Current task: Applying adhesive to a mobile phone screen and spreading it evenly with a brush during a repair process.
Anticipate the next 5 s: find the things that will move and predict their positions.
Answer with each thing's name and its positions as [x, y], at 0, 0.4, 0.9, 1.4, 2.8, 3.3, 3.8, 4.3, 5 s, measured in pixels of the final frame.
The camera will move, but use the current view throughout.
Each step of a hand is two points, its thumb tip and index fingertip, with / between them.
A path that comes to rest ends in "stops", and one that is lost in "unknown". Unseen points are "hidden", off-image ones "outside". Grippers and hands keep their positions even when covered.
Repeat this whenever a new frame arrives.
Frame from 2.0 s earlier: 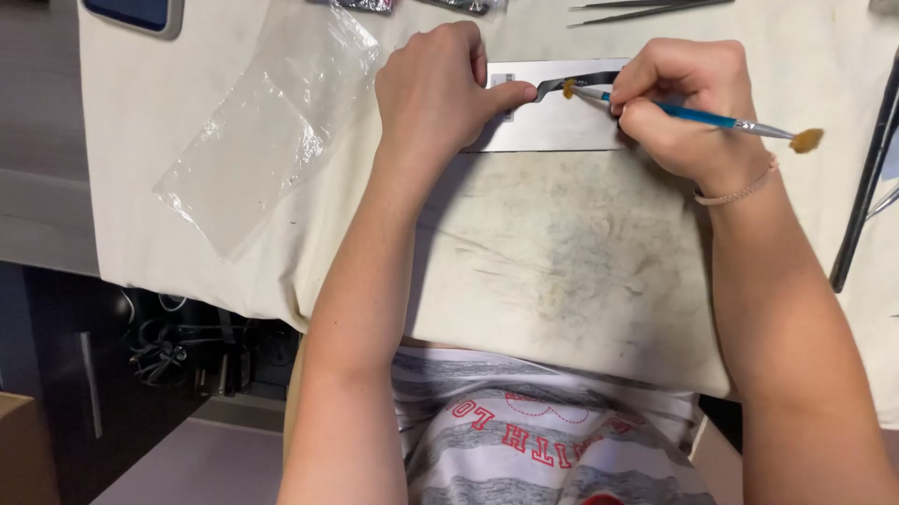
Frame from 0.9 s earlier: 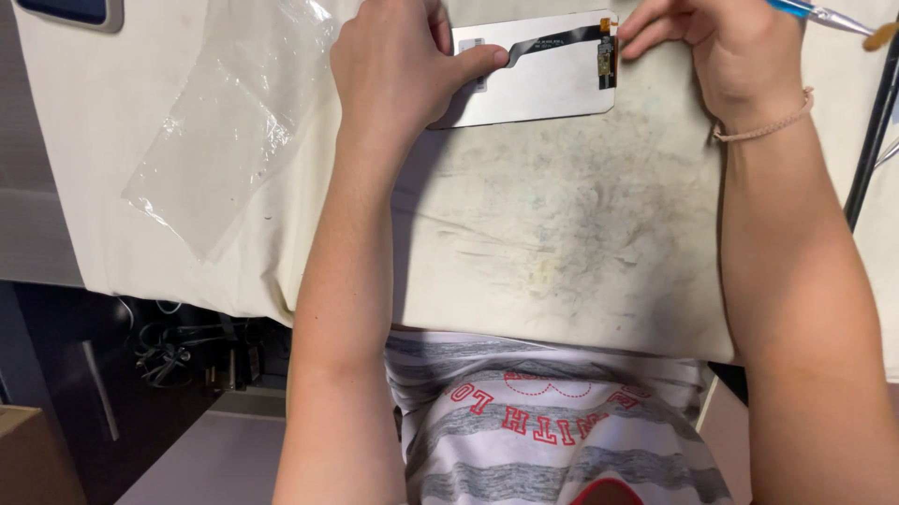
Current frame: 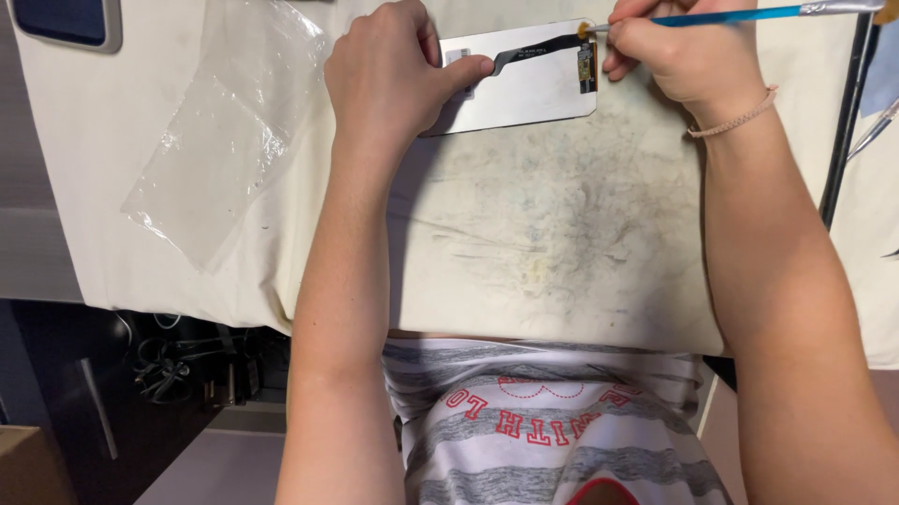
blue double-ended brush: [723, 18] [691, 21] [711, 21] [717, 18] outside [773, 31] stops
phone screen with flex cable: [508, 79] [507, 77] [507, 78] [505, 79] [508, 80] [514, 83] [551, 128] [546, 112] [562, 112]
left hand: [490, 65]/[423, 70] [487, 66]/[425, 70] [488, 65]/[426, 71] [488, 64]/[426, 70] [474, 30]/[430, 36] [491, 135]/[427, 63] [570, 128]/[575, 61] outside [509, 106]/outside
right hand: [616, 29]/[620, 25] [622, 52]/[612, 50] [615, 55]/[621, 48] [619, 66]/[613, 64] outside/[711, 28] [588, 85]/[573, 84] [635, 51]/[637, 16] outside outside

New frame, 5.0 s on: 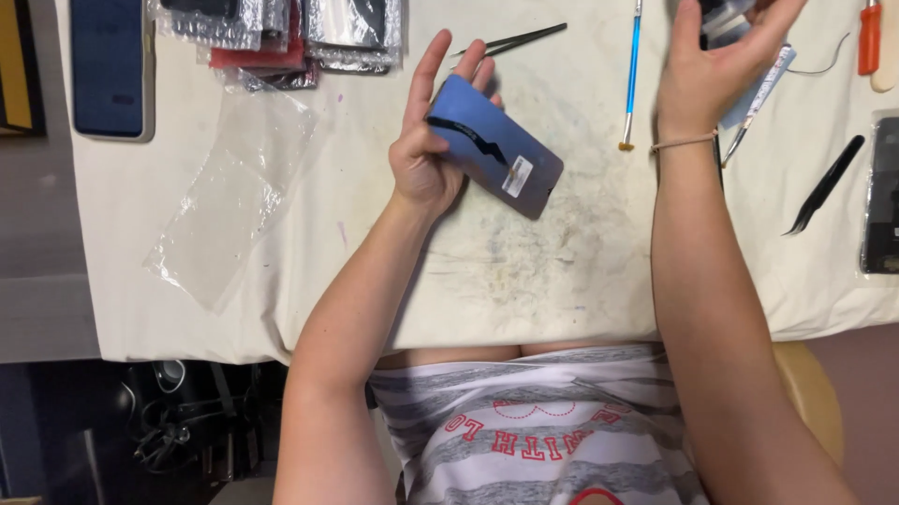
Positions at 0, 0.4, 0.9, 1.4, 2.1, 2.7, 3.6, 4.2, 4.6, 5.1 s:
adhesive bottle with black label: [726, 18] [656, 58] [523, 143] [566, 123] [606, 134] [618, 112] [541, 133] [596, 74] [636, 55] [671, 39]
left hand: [451, 144]/[444, 37] [415, 65]/[458, 46] [357, 70]/[459, 52] [349, 71]/[447, 59] [346, 74]/[445, 67] [414, 85]/[407, 116] [379, 65]/[455, 61] [377, 63]/[456, 63] [377, 58]/[461, 52] [376, 57]/[461, 50]
right hand: outside [691, 63]/[688, 51] [524, 175]/[544, 116] [568, 135]/[604, 118] [603, 125]/[631, 110] [590, 112]/[624, 85] [527, 135]/[565, 108] [599, 82]/[653, 49] unknown

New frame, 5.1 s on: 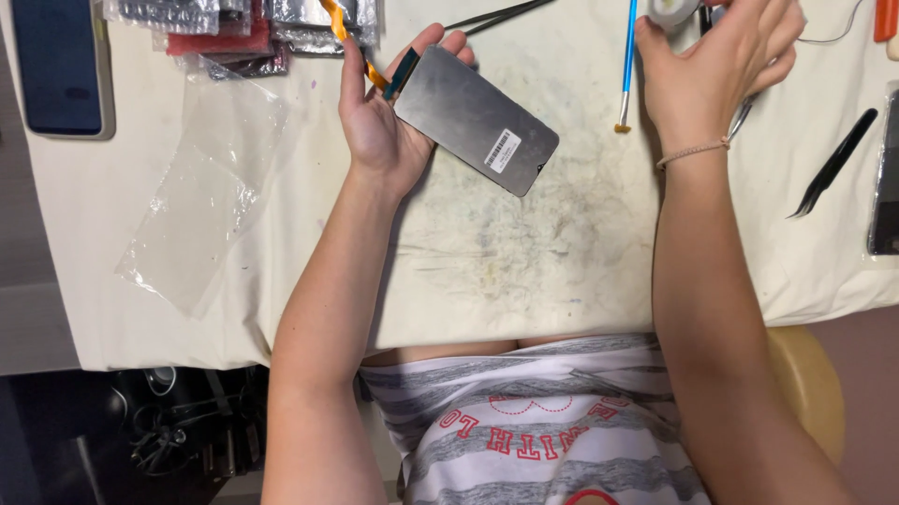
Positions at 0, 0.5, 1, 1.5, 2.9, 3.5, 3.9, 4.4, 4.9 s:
blue double-ended brush: [629, 46] [629, 46] [629, 46] [505, 111] [467, 140] [460, 161] [470, 157] [501, 114] [507, 115]
right hand: [645, 26]/outside [648, 12]/outside [600, 58]/[607, 71] [505, 111]/[507, 102] [479, 140]/[477, 143] [472, 160]/[466, 163] [480, 154]/[477, 158] [510, 112]/[511, 114] [514, 114]/[517, 117]

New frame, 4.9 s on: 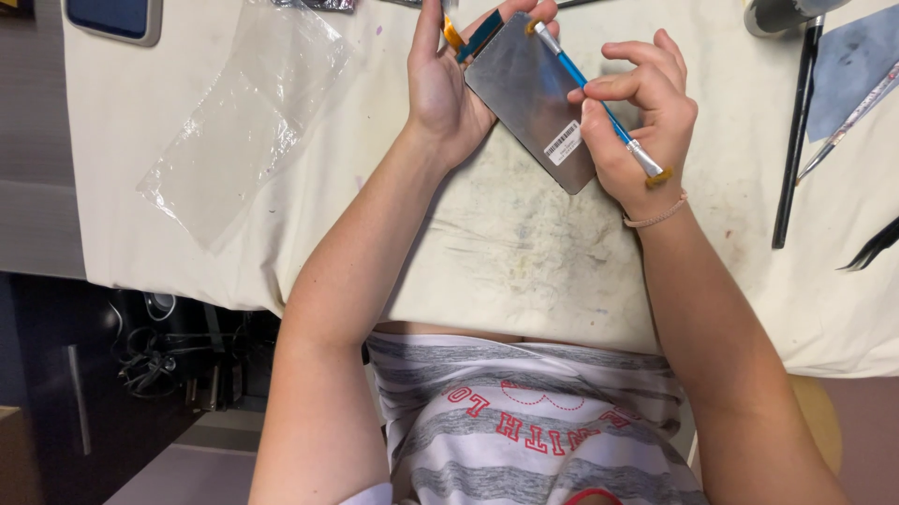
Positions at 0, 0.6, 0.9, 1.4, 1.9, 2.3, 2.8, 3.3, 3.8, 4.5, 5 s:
blue double-ended brush: [593, 98] [559, 137] [553, 146] [567, 150] [569, 129] [597, 110] [610, 128] [574, 147] [583, 163] [601, 132] [623, 128]
right hand: [591, 101]/[592, 103] [558, 139]/[558, 140] [552, 140]/[546, 146] [560, 145]/[562, 159] [567, 134]/[563, 131] [596, 116]/[593, 112] [603, 129]/[602, 131] [575, 147]/[569, 147] [584, 163]/[578, 163] [598, 135]/[593, 132] [623, 130]/[620, 129]

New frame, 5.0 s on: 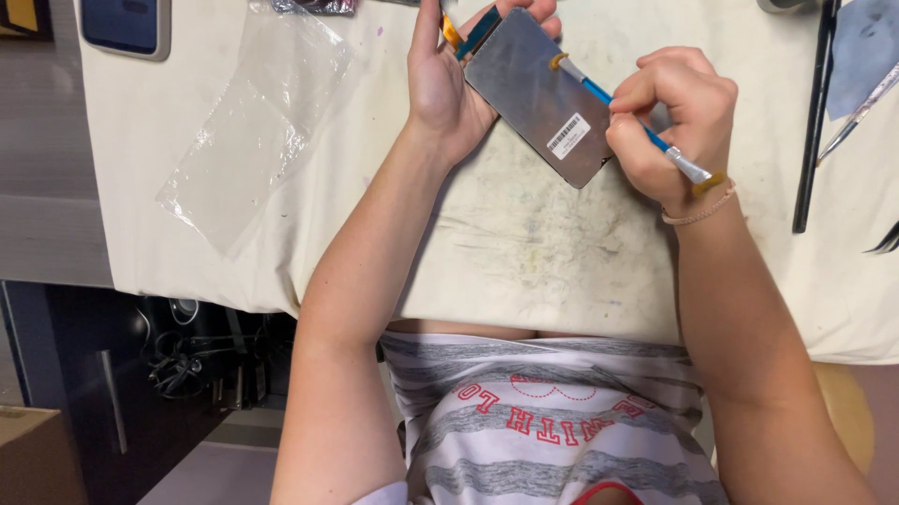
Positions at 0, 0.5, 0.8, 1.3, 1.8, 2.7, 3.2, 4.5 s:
blue double-ended brush: [629, 118] [617, 137] [602, 155] [622, 153] [641, 124] [630, 154] [630, 169] [643, 160]
right hand: [629, 120]/[626, 119] [613, 133]/[608, 133] [593, 151]/[588, 156] [618, 147]/[613, 154] [641, 122]/[634, 122] [626, 146]/[617, 154] [618, 161]/[613, 167] [641, 161]/[635, 157]

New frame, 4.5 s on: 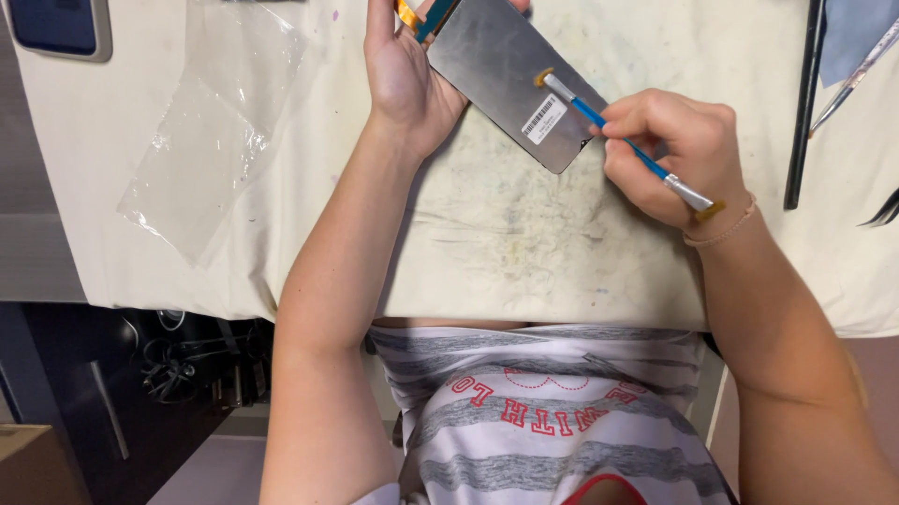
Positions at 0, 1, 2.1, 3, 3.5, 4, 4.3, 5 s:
blue double-ended brush: [622, 142] [611, 174] [651, 148] [622, 195] [626, 199] [651, 154] [665, 149] [636, 192]
right hand: [620, 143]/[613, 139] [606, 169]/[605, 172] [650, 148]/[649, 149] [616, 187]/[614, 191] [625, 192]/[617, 197] [646, 150]/[639, 152] [657, 145]/[653, 149] [626, 181]/[626, 192]

